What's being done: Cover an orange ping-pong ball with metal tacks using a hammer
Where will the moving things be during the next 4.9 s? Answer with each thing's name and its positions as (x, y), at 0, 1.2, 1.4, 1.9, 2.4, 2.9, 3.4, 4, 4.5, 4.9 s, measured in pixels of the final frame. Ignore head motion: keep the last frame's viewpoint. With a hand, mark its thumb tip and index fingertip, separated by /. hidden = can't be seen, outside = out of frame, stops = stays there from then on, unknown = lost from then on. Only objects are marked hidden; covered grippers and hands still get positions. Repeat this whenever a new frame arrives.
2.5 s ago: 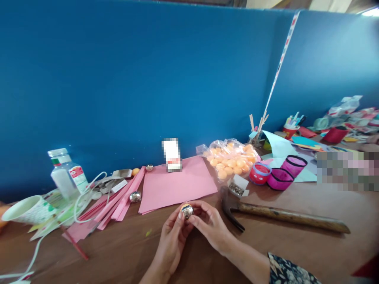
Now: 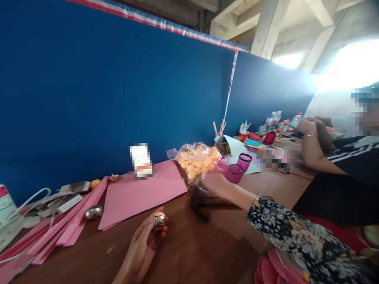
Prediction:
left hand: (157, 218)/(161, 208) (155, 218)/(156, 205) (153, 217)/(153, 204) (155, 218)/(153, 204) (156, 218)/(152, 204) (153, 217)/(153, 204) (153, 218)/(153, 207) (156, 217)/(155, 205) stops
right hand: (208, 187)/(207, 186) (203, 183)/(203, 187) (179, 199)/(179, 203) (164, 211)/(167, 216) (166, 211)/(169, 215) (167, 215)/(169, 215) (167, 213)/(168, 213) (164, 216)/(165, 219) stops

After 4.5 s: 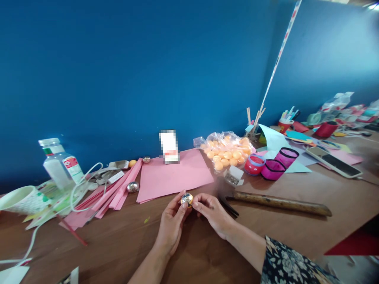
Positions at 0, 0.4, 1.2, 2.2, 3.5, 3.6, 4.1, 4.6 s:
right hand: (194, 202)/(194, 207) (192, 203)/(194, 208) (192, 203)/(193, 207) (194, 203)/(194, 207) (193, 202)/(194, 203) (192, 203)/(193, 200) (194, 200)/(190, 197) (193, 203)/(191, 195)

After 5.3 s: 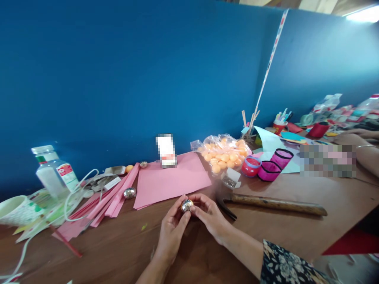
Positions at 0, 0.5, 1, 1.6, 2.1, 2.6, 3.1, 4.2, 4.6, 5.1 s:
claw hammer with wooden handle: (265, 203) (265, 203) (265, 203) (265, 203) (247, 220) (238, 231) (234, 234) (230, 237) (228, 234) (229, 233)
left hand: (188, 212)/(183, 195) (186, 211)/(183, 196) (181, 207)/(179, 194) (183, 209)/(177, 193) (187, 213)/(181, 199) (190, 213)/(184, 197) (189, 214)/(185, 198) (192, 215)/(186, 204) (190, 215)/(184, 201) (188, 212)/(182, 196)
right hand: (192, 207)/(189, 200) (190, 209)/(188, 199) (188, 212)/(187, 202) (253, 206)/(242, 194) (246, 221)/(236, 213) (231, 231)/(234, 238) (226, 230)/(229, 238) (225, 239)/(229, 245) (224, 237)/(228, 244) (224, 233)/(226, 242)

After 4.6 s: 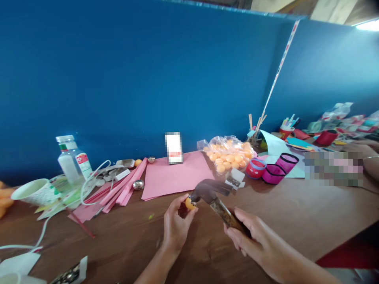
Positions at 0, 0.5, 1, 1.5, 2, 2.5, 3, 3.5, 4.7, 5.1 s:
orange ping-pong ball studded with tacks: (190, 204) (190, 200) (191, 198) (191, 199) (188, 198) (192, 199) (191, 199) (192, 200) (181, 195) (182, 195)
claw hammer with wooden handle: (233, 224) (234, 222) (239, 219) (238, 220) (240, 218) (238, 220) (238, 217) (238, 217) (251, 221) (246, 201)
left hand: (195, 208)/(190, 195) (194, 204)/(188, 191) (191, 203)/(186, 188) (191, 203)/(187, 190) (188, 201)/(187, 190) (188, 202)/(188, 192) (189, 204)/(189, 191) (188, 202)/(189, 189) (177, 197)/(181, 189) (178, 197)/(182, 190)
right hand: (229, 228)/(232, 235) (229, 223)/(230, 232) (232, 217)/(232, 227) (230, 220)/(229, 229) (233, 218)/(233, 228) (230, 217)/(230, 227) (230, 217)/(230, 226) (231, 217)/(230, 226) (242, 226)/(232, 212) (231, 203)/(227, 193)

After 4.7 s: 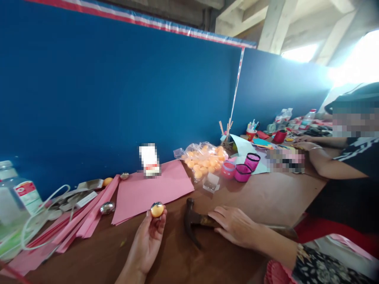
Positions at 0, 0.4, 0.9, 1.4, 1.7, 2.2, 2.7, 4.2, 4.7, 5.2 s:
claw hammer with wooden handle: (222, 223) (217, 204) (213, 202) (215, 207) stops
metal tack: hidden hidden hidden hidden hidden hidden (167, 204) (167, 211) (166, 212) hidden
left hand: (153, 213)/(157, 203) (154, 213)/(158, 204) (156, 214)/(159, 205) (158, 214)/(160, 207) (159, 215)/(160, 207) (158, 213)/(157, 203) (159, 214)/(156, 202) stops
right hand: (218, 229)/(209, 217) (207, 208)/(203, 199) (206, 202)/(204, 191) (215, 181)/(214, 184) (213, 181)/(212, 184) (212, 180)/(212, 184) (171, 203)/(171, 206) (168, 210)/(169, 213) stops

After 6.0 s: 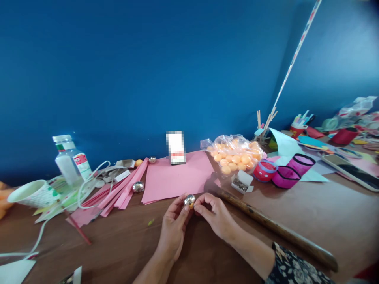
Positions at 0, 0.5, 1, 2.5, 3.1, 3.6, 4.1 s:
right hand: (197, 205)/(197, 209) (197, 205)/(197, 209) (197, 206)/(196, 209) (195, 206)/(198, 207) (194, 206)/(197, 204) (194, 210)/(194, 200) (195, 205)/(194, 198)

